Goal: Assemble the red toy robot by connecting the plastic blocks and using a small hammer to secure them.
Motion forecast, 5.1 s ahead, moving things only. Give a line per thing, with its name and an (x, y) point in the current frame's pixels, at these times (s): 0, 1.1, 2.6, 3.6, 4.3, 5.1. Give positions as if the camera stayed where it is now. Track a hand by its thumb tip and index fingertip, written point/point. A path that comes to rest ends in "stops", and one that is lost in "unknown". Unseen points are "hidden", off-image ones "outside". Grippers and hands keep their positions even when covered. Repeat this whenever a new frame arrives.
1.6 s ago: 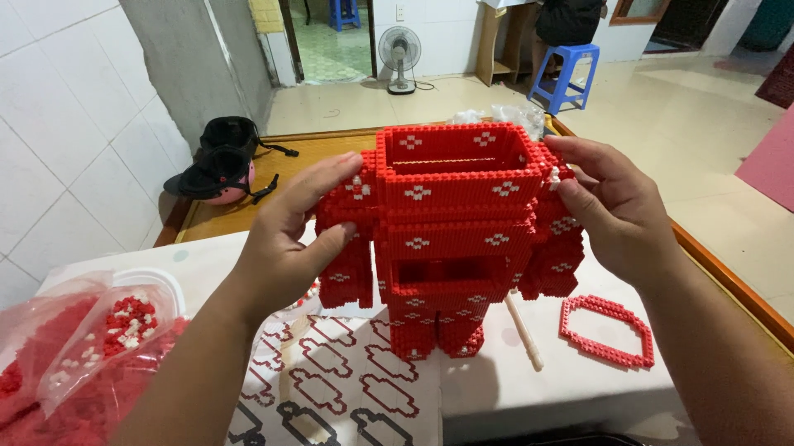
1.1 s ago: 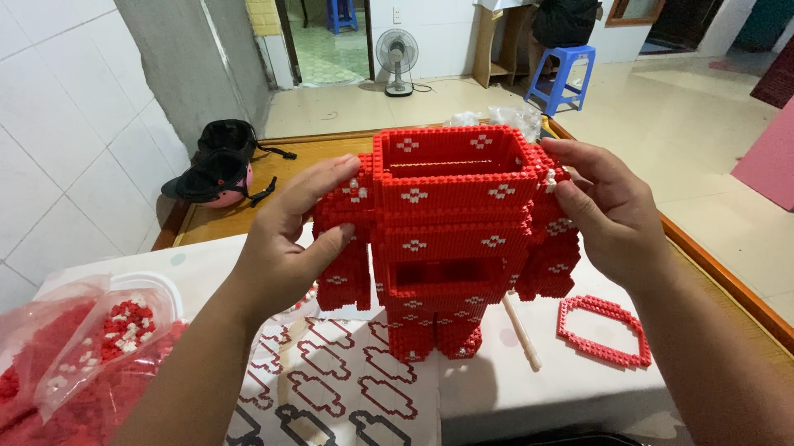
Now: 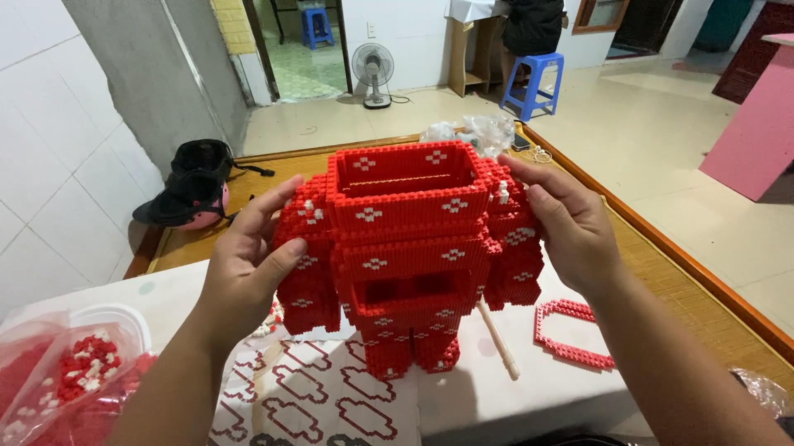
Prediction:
left hand: (300, 241)/(303, 183) (302, 286)/(282, 212) (308, 283)/(292, 226) (291, 235)/(296, 192) (365, 280)/(358, 205) (359, 287)/(333, 205)
right hand: (534, 189)/(508, 164) (523, 176)/(499, 155) (518, 187)/(502, 157) (503, 201)/(491, 162) (439, 271)/(421, 189) (487, 260)/(503, 159)

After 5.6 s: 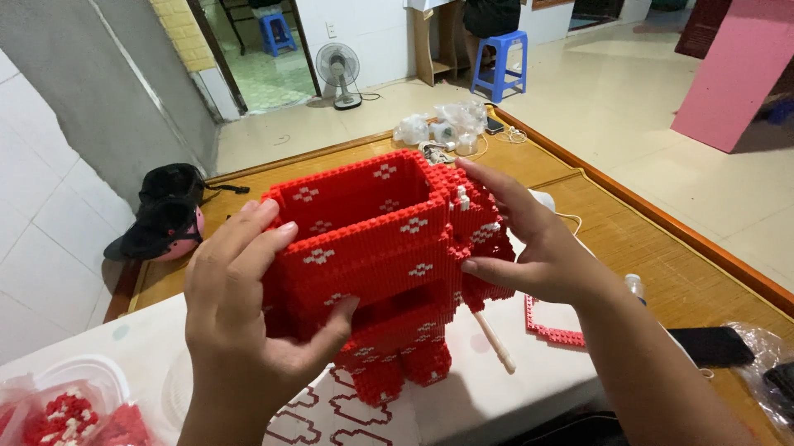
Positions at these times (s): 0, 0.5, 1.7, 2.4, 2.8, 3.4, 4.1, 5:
red block toy robot: (382, 280) (378, 282) (374, 284) (373, 286) (377, 283) (374, 289) (391, 298) (388, 307)
left hand: (349, 296)/(286, 232) (309, 315)/(276, 223) (276, 295)/(249, 239) (271, 293)/(253, 242) (262, 288)/(252, 240) (248, 264)/(242, 211) (247, 218)/(265, 193) (288, 285)/(276, 223)
right hand: (465, 264)/(460, 166) (470, 252)/(461, 169) (468, 224)/(459, 174) (474, 221)/(465, 174) (499, 213)/(469, 165) (486, 263)/(485, 185) (478, 299)/(481, 224) (494, 251)/(485, 207)

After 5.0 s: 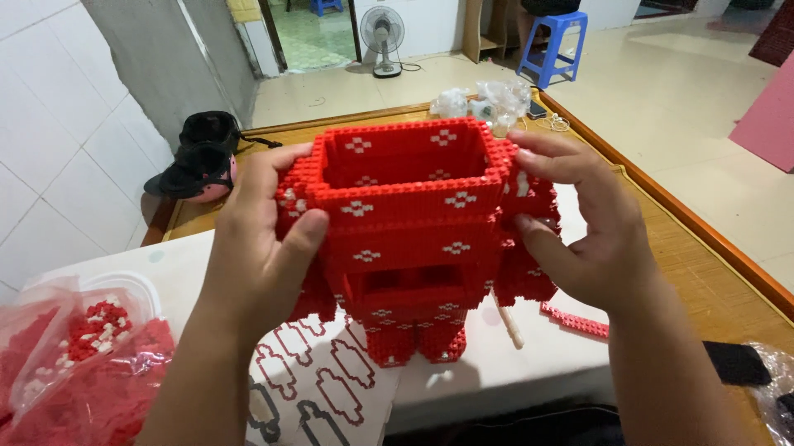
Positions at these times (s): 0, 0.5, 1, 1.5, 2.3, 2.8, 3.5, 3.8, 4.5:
red block toy robot: (413, 248) (398, 249) (403, 249) (404, 248) (408, 268) (425, 253) (447, 258) (446, 267) (433, 254)
left hand: (323, 206)/(314, 153) (310, 207)/(312, 142) (389, 144)/(394, 138) (391, 147)/(388, 136) (294, 272)/(300, 164) (336, 292)/(279, 200) (466, 370)/(369, 264) (492, 365)/(373, 267) (491, 361)/(407, 276)
right hand: (526, 212)/(526, 162) (448, 161)/(427, 99) (398, 156)/(383, 127) (405, 158)/(390, 142) (539, 233)/(575, 124) (517, 225)/(541, 133) (502, 190)/(511, 140) (534, 221)/(528, 173) (482, 288)/(437, 259)

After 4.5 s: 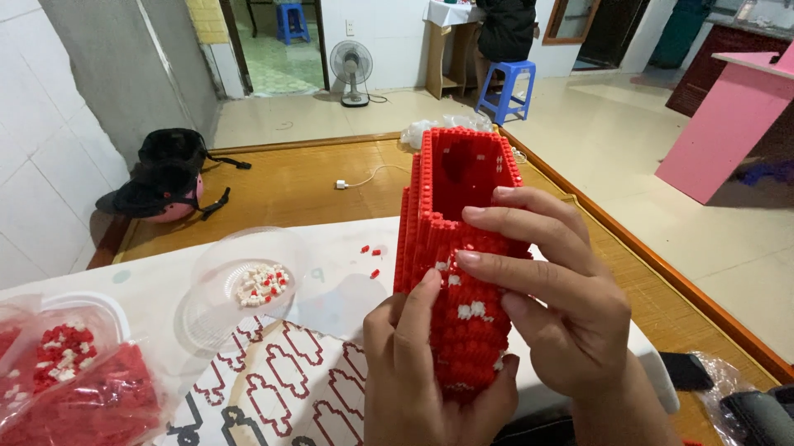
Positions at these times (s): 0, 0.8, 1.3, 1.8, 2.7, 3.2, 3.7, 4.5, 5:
red block toy robot: (457, 258) (437, 286) (421, 276) (437, 266) (456, 268) (454, 269) (451, 269) (457, 268) (456, 263)
left hand: (506, 359)/(430, 280) (423, 362)/(370, 253) (353, 334)/(338, 230) (321, 274)/(330, 188) (355, 202)/(362, 174) (353, 203)/(362, 177) (382, 184)/(376, 134) (404, 192)/(407, 151) (407, 191)/(401, 144)
right hand: (511, 284)/(466, 260) (601, 195)/(600, 112) (517, 200)/(482, 171) (550, 231)/(533, 207) (555, 194)/(531, 155) (555, 196)/(534, 161) (555, 198)/(531, 158) (529, 190)/(489, 182) (529, 189)/(494, 186)

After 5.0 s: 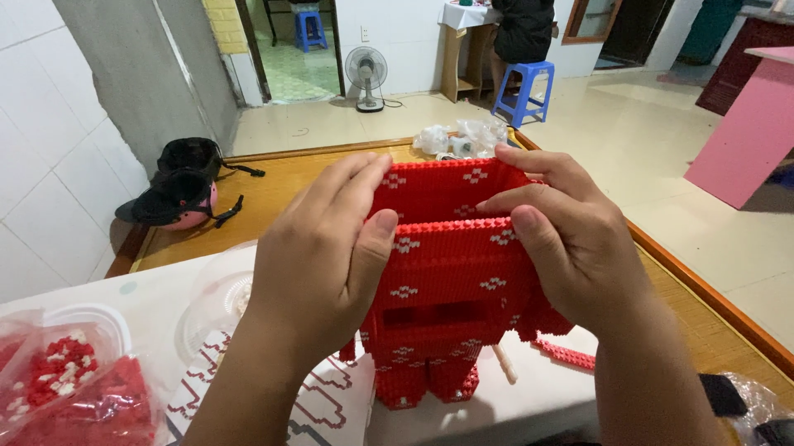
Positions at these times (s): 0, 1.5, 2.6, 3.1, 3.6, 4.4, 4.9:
red block toy robot: (443, 285) (437, 297) (440, 333) (440, 333) (440, 333) (442, 294) (436, 293)
left hand: (385, 210)/(386, 159) (481, 207)/(434, 164) outside outside outside (363, 289)/(354, 206) (376, 300)/(360, 218)
right hand: (520, 207)/(487, 202) (427, 208)/(407, 169) outside outside outside (548, 265)/(555, 201) (553, 245)/(540, 202)

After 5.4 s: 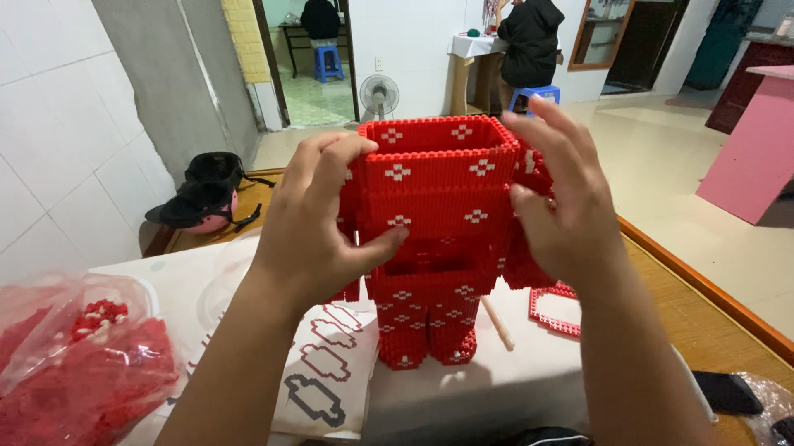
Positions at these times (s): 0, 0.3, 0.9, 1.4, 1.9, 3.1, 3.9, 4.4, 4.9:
small wooden hammer: (496, 321) (496, 321) (491, 307) (552, 309) (651, 87) (606, 123) (584, 71) (578, 147) (568, 153)
left hand: (405, 228)/(369, 150) (399, 228)/(369, 150) (487, 154)/(455, 134) (482, 160)/(455, 140) (470, 194)/(440, 146) (502, 189)/(458, 153) (501, 198)/(472, 148) (506, 196)/(470, 147) (511, 196)/(467, 146)
right hand: (523, 182)/(513, 121) (577, 155)/(558, 149) (491, 310)/(504, 315) (574, 315)/(568, 326) (696, 148)/(677, 171) (657, 147)/(677, 203) (644, 163)/(640, 203) (654, 167)/(637, 199) (680, 213)/(668, 212)

